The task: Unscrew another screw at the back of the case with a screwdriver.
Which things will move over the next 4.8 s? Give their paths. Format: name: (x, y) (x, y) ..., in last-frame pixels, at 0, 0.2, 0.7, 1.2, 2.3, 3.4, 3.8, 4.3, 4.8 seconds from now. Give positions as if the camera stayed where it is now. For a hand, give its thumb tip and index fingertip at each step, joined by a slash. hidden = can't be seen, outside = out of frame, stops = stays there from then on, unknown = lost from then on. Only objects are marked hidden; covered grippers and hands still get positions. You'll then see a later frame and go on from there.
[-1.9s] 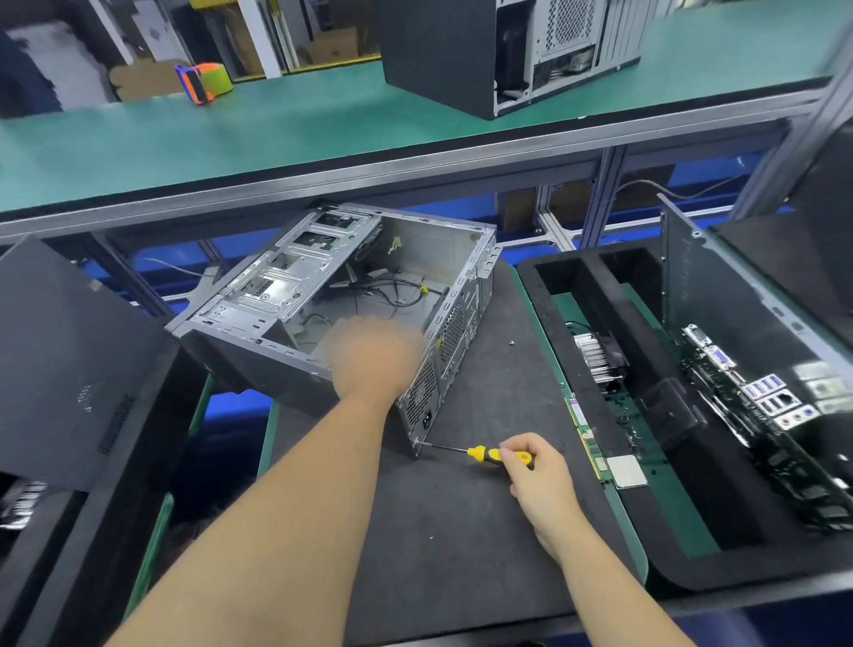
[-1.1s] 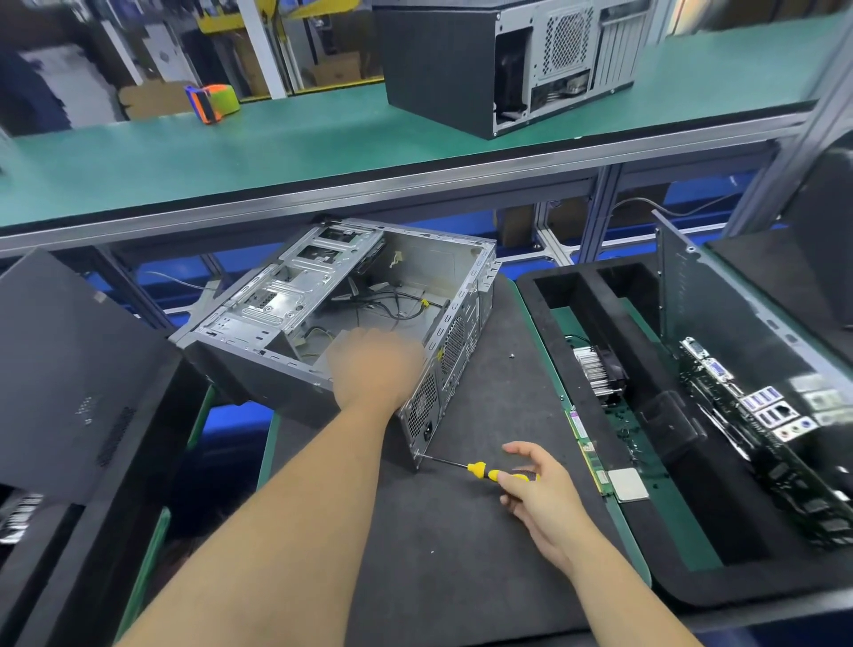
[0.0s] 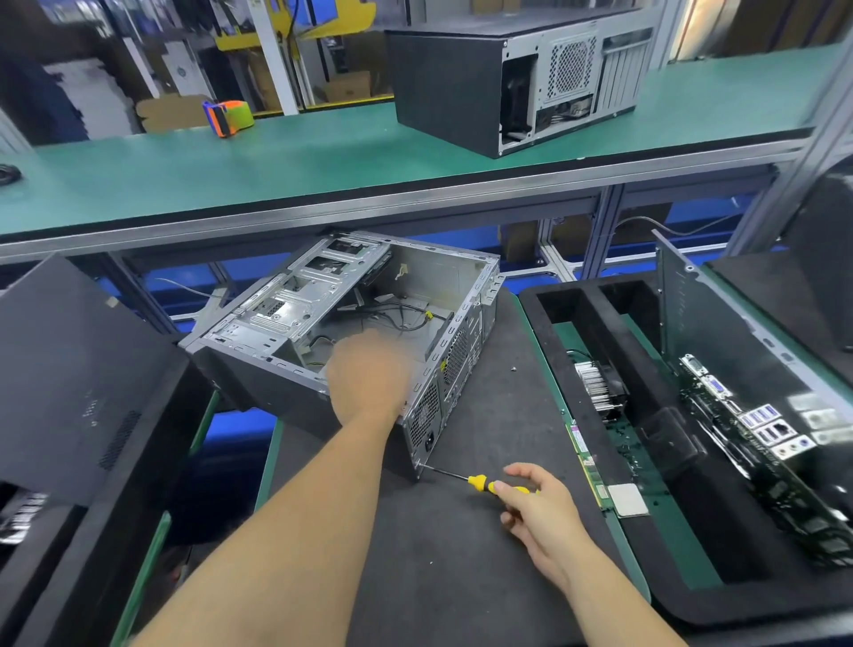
left hand: (387, 342)/(385, 343) (344, 365)/(323, 349) (421, 490)/(435, 486) (425, 493)/(437, 484) (432, 489)/(440, 487) (425, 469)/(434, 466) (429, 462)/(435, 463) stops
right hand: (494, 491)/(499, 477) (497, 473)/(496, 494) (486, 497)/(494, 483) (491, 495)/(495, 483) (501, 484)/(497, 483) (506, 478)/(500, 484) (511, 475)/(501, 497) stops

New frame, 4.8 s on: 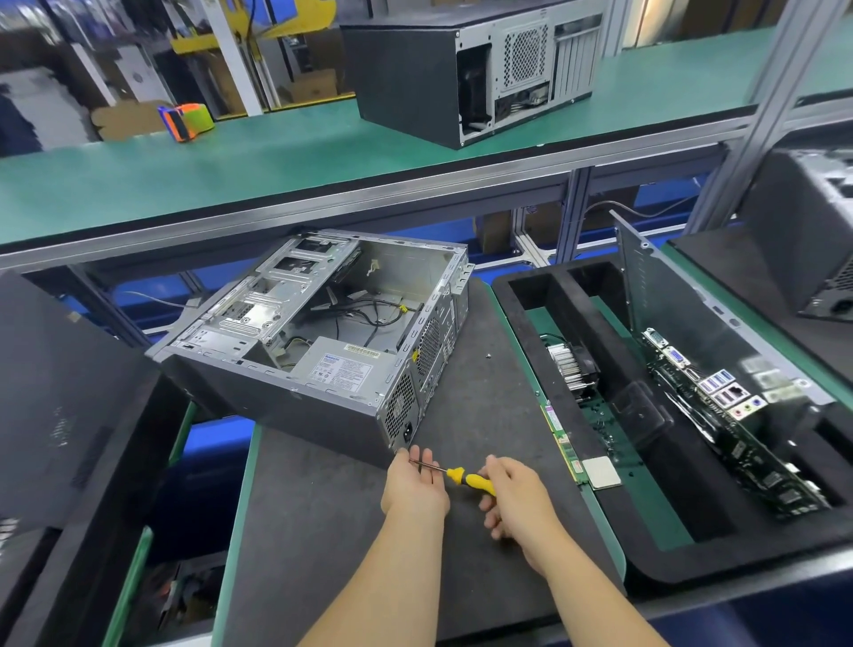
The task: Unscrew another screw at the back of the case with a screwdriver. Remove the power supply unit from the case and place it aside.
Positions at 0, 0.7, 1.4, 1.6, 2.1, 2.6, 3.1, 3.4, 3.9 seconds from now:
yellow and black screwdriver: (462, 476) (465, 470) (465, 469) (488, 463) (570, 439) (545, 426) (513, 442) (540, 435) (536, 473)
grey power supply unit with cables: (344, 371) (344, 371) (344, 371) (344, 371) (344, 371) (344, 371) (347, 370) (356, 384) (365, 392)
left hand: (409, 452)/(417, 449) (409, 452)/(418, 450) (413, 456)/(418, 453) (416, 457)/(425, 454) (520, 386)/(523, 404) (491, 357)/(497, 343) (381, 345)/(377, 359) (390, 362)/(389, 382) (354, 344)/(348, 374)
right hand: (487, 463)/(476, 482) (482, 473)/(481, 470) (481, 482)/(478, 470) (506, 458)/(507, 466) (588, 448)/(581, 457) (542, 449)/(548, 439) (519, 456)/(513, 453) (546, 455)/(549, 449) (369, 367)/(377, 335)

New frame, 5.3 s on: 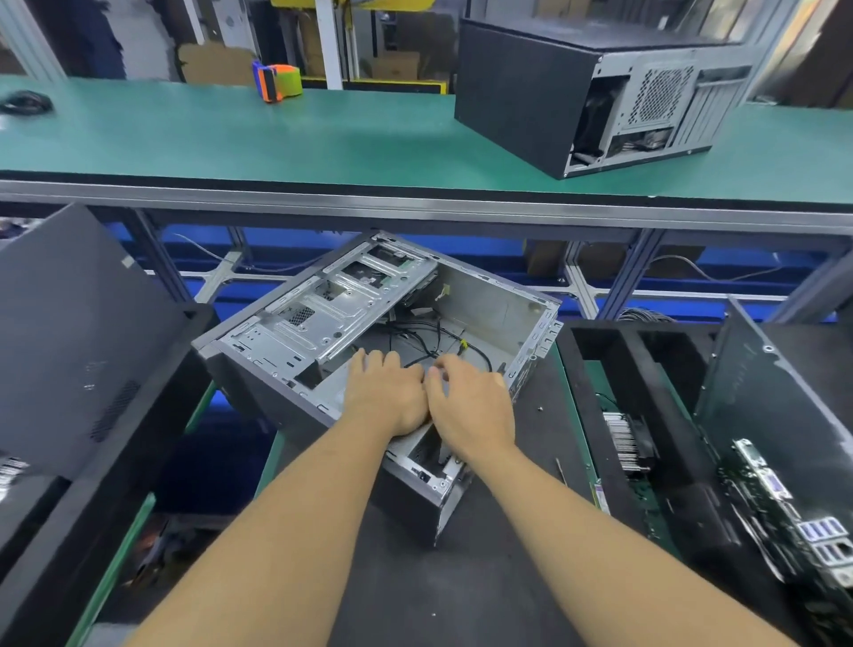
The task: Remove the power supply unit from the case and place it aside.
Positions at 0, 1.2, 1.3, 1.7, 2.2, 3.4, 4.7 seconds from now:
grey power supply unit with cables: (404, 418) (412, 400) (411, 401) (427, 381) (535, 335) (640, 460) (673, 451)
left hand: (423, 380)/(415, 377) (388, 342)/(386, 373) (393, 345)/(395, 372) (398, 338)/(381, 310) (407, 343)/(396, 352) (581, 337)/(578, 354) (656, 399)/(690, 372)
right hand: (438, 366)/(434, 380) (395, 381)/(412, 353) (386, 364)/(400, 350) (399, 337)/(433, 311) (526, 320)/(616, 233) (633, 451)/(685, 361) (649, 415)/(750, 382)

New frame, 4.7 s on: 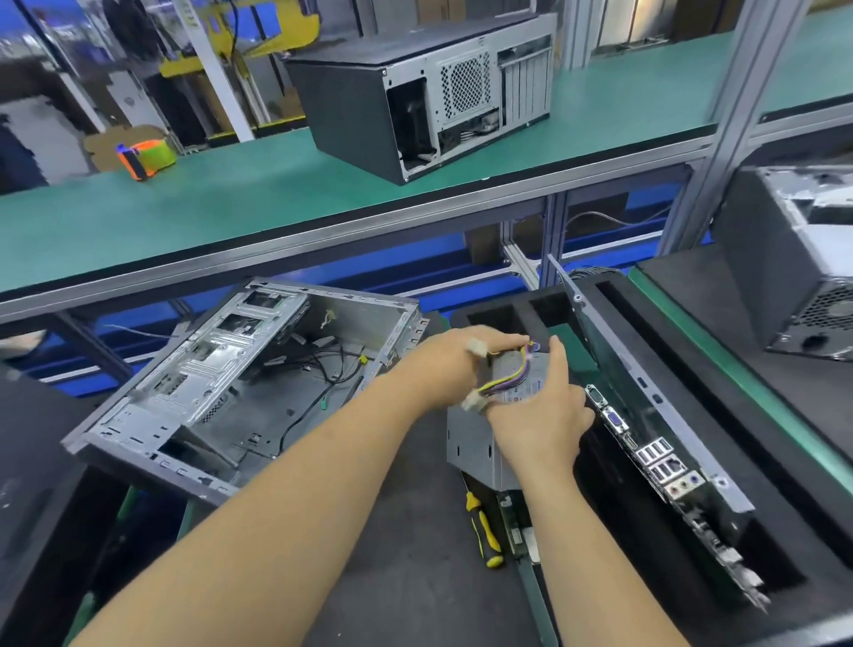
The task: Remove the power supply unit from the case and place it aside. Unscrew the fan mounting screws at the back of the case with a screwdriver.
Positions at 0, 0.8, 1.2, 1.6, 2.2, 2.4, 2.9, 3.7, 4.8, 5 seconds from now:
yellow and black screwdriver: (476, 511) (476, 511) (476, 511) (476, 511) (476, 511) (476, 511) (476, 511) (476, 511) (467, 493) (460, 487)
grey power supply unit with cables: (493, 420) (466, 351) (465, 313) (462, 310) (499, 312) (509, 314) (504, 310) (520, 359) (511, 361) (511, 361)
CPU heatsink with fan: hidden hidden (521, 398) (518, 393) (532, 426) (535, 427) (535, 428) (539, 432) (543, 452) (543, 452)
left hand: (487, 373)/(516, 339) (472, 304)/(431, 304) (489, 281)/(432, 250) (484, 289)/(435, 259) (519, 288)/(472, 262) (541, 292)/(494, 261) (515, 288)/(474, 266) (545, 342)/(510, 326) (399, 372)/(375, 349) (376, 406)/(365, 389)
right hand: (476, 391)/(557, 335) (442, 406)/(496, 336) (510, 422)/(522, 402) (513, 408)/(520, 385) (537, 445)/(533, 427) (537, 447)/(536, 424) (533, 446)/(536, 423) (535, 443)/(530, 432) (465, 492)/(464, 480) (454, 480)/(452, 479)

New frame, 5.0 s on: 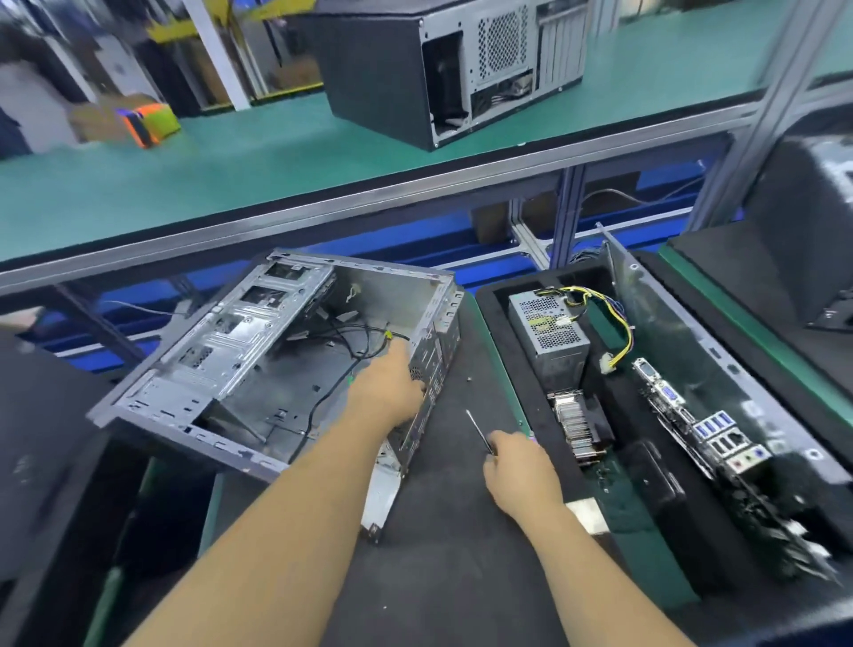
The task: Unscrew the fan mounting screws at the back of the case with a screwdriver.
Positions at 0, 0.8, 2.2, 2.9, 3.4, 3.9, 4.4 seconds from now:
yellow and black screwdriver: (500, 462) (469, 393) (482, 387) (482, 395) (469, 399) (481, 399) (481, 390)
left hand: (414, 380)/(401, 362) (404, 399)/(398, 361) (394, 405)/(389, 373) (395, 406)/(386, 389) (395, 407)/(393, 390) (394, 405)/(388, 388) (395, 403)/(387, 377)
right hand: (493, 455)/(490, 454) (456, 385)/(464, 410) (490, 397)/(484, 368) (527, 380)/(513, 413) (502, 387)/(504, 416) (525, 384)/(502, 408) (512, 371)/(506, 374)

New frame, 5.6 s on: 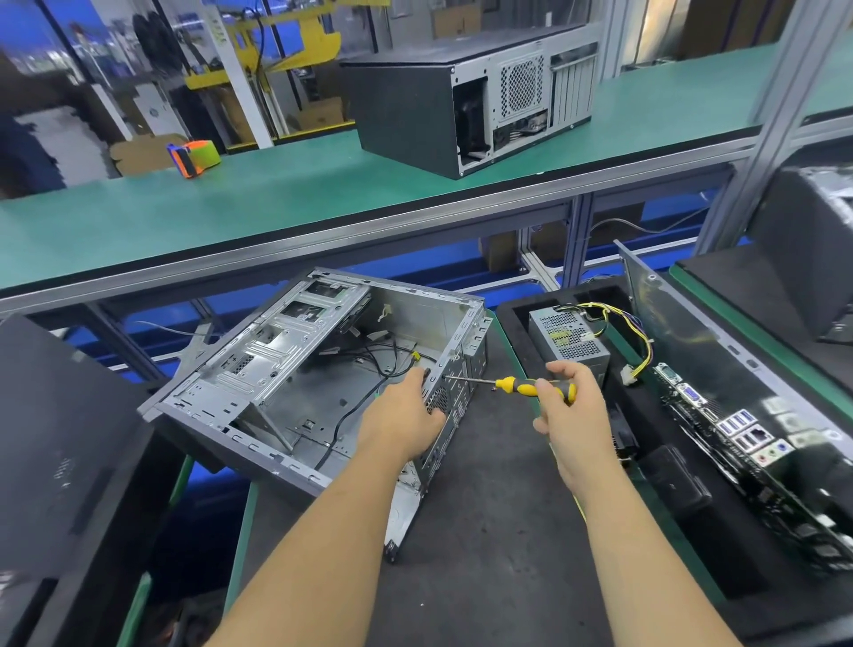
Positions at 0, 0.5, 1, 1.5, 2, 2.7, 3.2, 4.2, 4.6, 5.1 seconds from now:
yellow and black screwdriver: (514, 386) (512, 387) (513, 383) (517, 383) (515, 391) (516, 396) (516, 394) (517, 396) (518, 398) (490, 488)
left hand: (431, 407)/(424, 385) (433, 405)/(424, 387) (434, 408)/(423, 389) (431, 405)/(420, 385) (430, 406)/(419, 387) (431, 406)/(420, 388) (431, 405)/(421, 389) (432, 406)/(422, 386) (438, 395)/(421, 382) (436, 385)/(438, 381)
right hand: (538, 384)/(539, 370) (539, 389)/(534, 395) (543, 376)/(545, 392) (557, 365)/(547, 387) (551, 373)/(538, 395) (547, 385)/(543, 407) (561, 379)/(533, 399) (547, 379)/(535, 394) (543, 382)/(535, 397) (518, 413)/(511, 413)

